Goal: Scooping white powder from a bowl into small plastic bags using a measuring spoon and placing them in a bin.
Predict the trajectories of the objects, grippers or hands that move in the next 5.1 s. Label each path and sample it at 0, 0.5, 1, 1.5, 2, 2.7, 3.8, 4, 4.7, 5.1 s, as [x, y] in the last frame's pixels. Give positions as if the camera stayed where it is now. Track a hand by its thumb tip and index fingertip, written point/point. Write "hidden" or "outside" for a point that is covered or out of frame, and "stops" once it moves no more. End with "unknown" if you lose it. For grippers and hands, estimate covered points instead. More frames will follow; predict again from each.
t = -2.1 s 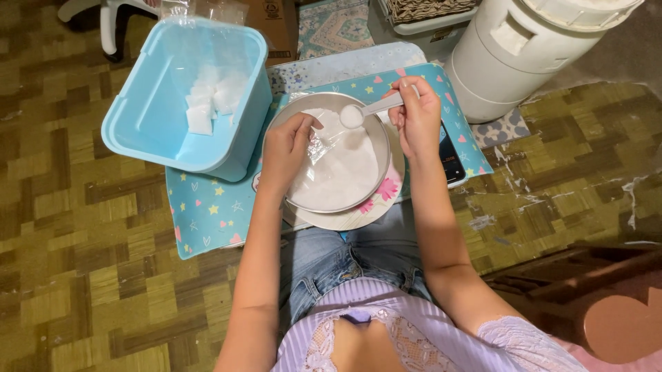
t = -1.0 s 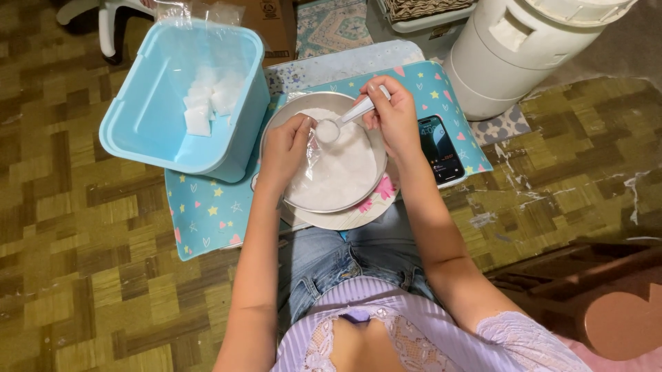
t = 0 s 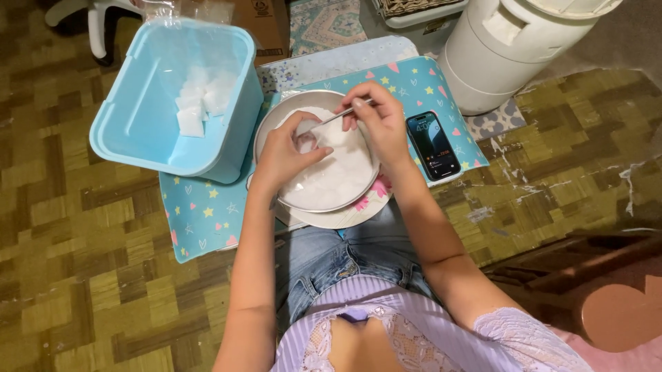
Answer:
gray measuring spoon: [327, 121] [337, 141] [348, 148] [362, 129] [346, 110] [342, 121] [345, 155] [349, 153] [366, 126] [359, 117]
left hand: [328, 154]/[319, 124] [325, 148]/[316, 124] [319, 142]/[313, 122] [323, 148]/[314, 122] [330, 157]/[318, 123] [333, 160]/[321, 126] [328, 152]/[319, 124] [326, 144]/[314, 122] [329, 149]/[316, 124] [330, 157]/[319, 125]
right hand: [355, 98]/[344, 100] [338, 122]/[336, 131] [364, 111]/[358, 117] [392, 103]/[386, 110] [385, 84]/[379, 92] [378, 94]/[371, 103] [345, 136]/[342, 139] [358, 123]/[354, 125] [397, 101]/[393, 106] [398, 94]/[395, 99]

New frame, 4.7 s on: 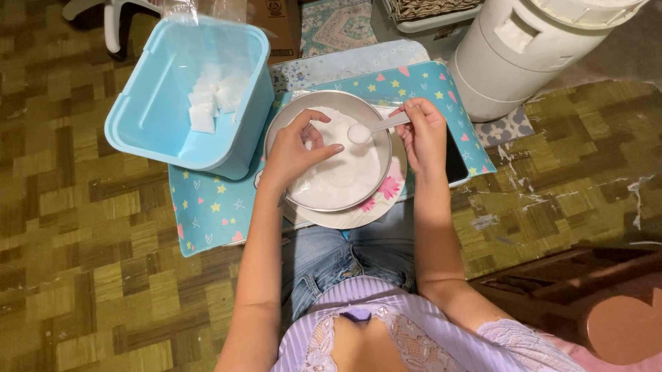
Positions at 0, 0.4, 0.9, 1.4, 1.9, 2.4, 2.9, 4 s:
gray measuring spoon: [376, 127] [371, 118] [335, 135] [346, 127] [348, 127] [356, 123] [344, 128] [376, 135]
right hand: [409, 104]/[405, 108] [410, 96]/[408, 101] [355, 120]/[352, 121] [380, 106]/[374, 109] [381, 105]/[377, 110] [394, 102]/[389, 107] [379, 117]/[371, 121] [402, 111]/[399, 115]

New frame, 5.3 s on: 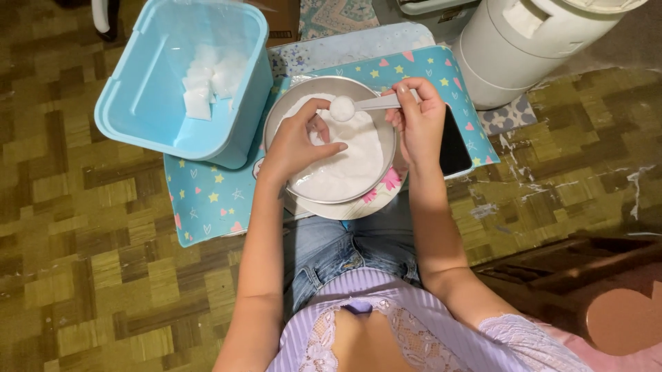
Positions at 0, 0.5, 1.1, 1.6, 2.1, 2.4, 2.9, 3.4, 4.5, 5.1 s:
gray measuring spoon: [362, 105] [339, 123] [360, 134] [374, 129] [377, 111] [350, 111] [374, 102] [356, 142] [362, 162] [362, 162]
small clear plastic bag: [320, 135] [318, 134] [317, 132] [317, 132] [317, 134] [317, 134] [315, 133] [314, 133] [321, 124] [323, 115]
left hand: [341, 148]/[335, 110] [342, 150]/[335, 107] [338, 147]/[332, 111] [339, 145]/[331, 110] [339, 148]/[332, 111] [343, 148]/[333, 108] [341, 142]/[332, 102] [339, 147]/[330, 107] [342, 147]/[328, 129] [337, 139]/[319, 131]
right hand: [402, 86]/[400, 87] [368, 103]/[364, 103] [366, 120]/[363, 118] [400, 98]/[395, 99] [415, 89]/[410, 91] [386, 87]/[383, 89] [403, 96]/[392, 99] [348, 136]/[354, 135] [348, 22]/[351, 38] [382, 25]/outside

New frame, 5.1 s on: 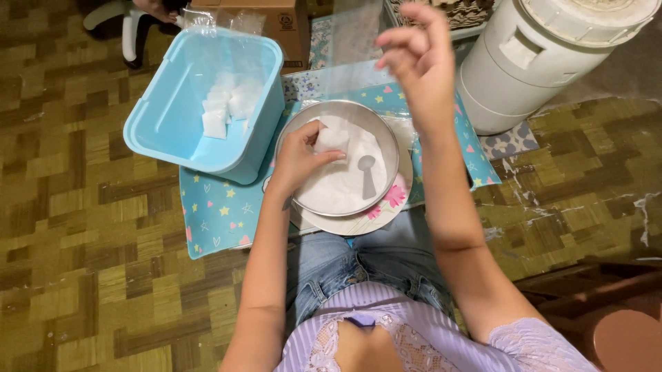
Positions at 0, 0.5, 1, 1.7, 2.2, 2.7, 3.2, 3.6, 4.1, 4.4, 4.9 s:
small clear plastic bag: [334, 132] [336, 138] [341, 140] [344, 147] [344, 145] [342, 145] [342, 147] [341, 147] [348, 147] stops
left hand: [346, 154]/[330, 147] [345, 151]/[338, 131] [342, 151]/[338, 137] [350, 156]/[345, 144] [349, 165]/[347, 143] [351, 164]/[347, 148] [354, 160]/[351, 144] [342, 151]/[341, 144] [343, 143]/[346, 136] stops
right hand: [389, 52]/[404, 14] [342, 121]/[343, 117] [339, 129]/[343, 127] [337, 136]/[339, 135] [342, 132]/[344, 130] [340, 134]/[342, 131] [336, 140]/[339, 136] [339, 133]/[338, 131] [348, 123]/[344, 119] stops

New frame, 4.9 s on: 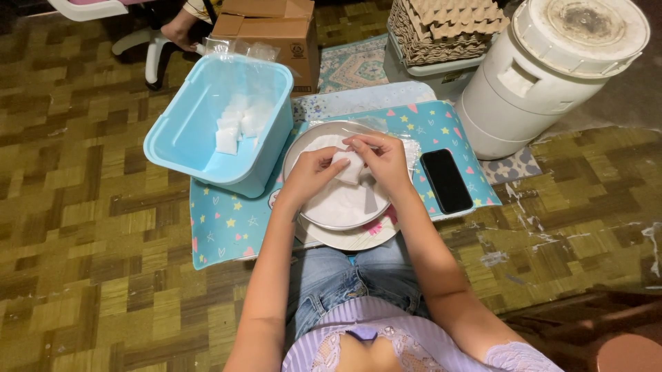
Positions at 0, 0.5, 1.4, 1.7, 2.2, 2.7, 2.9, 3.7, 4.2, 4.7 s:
small clear plastic bag: [350, 165] [350, 167] [349, 167] [349, 168] [347, 168] [345, 167] [340, 160] [269, 101] [272, 120] [224, 157]
empty clear plastic bag: hidden hidden hidden hidden hidden hidden hidden [393, 174] [405, 182] [395, 186]
left hand: [344, 162]/[348, 156] [345, 162]/[348, 156] [345, 162]/[349, 157] [344, 162]/[349, 158] [343, 160]/[348, 159] [342, 159]/[347, 158] [338, 159]/[337, 154] [396, 166]/[394, 167] [411, 175]/[396, 187] [405, 175]/[396, 184]
right hand: [351, 141]/[346, 140] [350, 140]/[345, 139] [350, 141]/[345, 141] [351, 143]/[346, 143] [352, 140]/[345, 144] [353, 137]/[345, 142] [343, 127]/[335, 131] [256, 70]/[252, 80] [269, 84]/[268, 91] [292, 65]/[290, 64]

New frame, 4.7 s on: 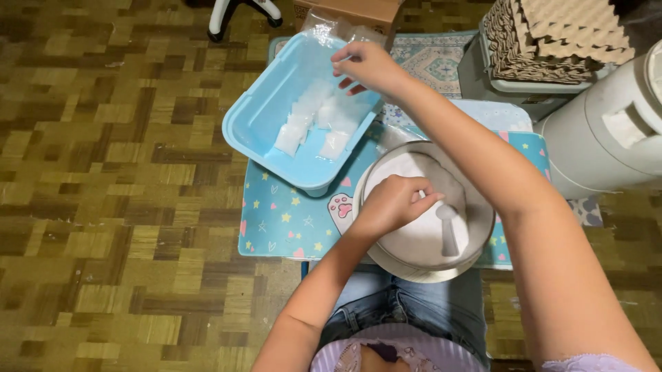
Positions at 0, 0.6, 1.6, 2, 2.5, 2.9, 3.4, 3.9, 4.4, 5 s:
empty clear plastic bag: [426, 207] [392, 183] [378, 192] [375, 192] [377, 183] [376, 189] stops
left hand: [439, 197]/[427, 204] [388, 177]/[391, 173] [376, 179]/[377, 179] [374, 177]/[375, 179] [374, 174]/[378, 167] stops
right hand: [335, 64]/[332, 62] [408, 180]/[396, 170] [389, 189]/[390, 192] [386, 190]/[386, 191] [402, 180]/[384, 173] [388, 188]/[383, 184] stops

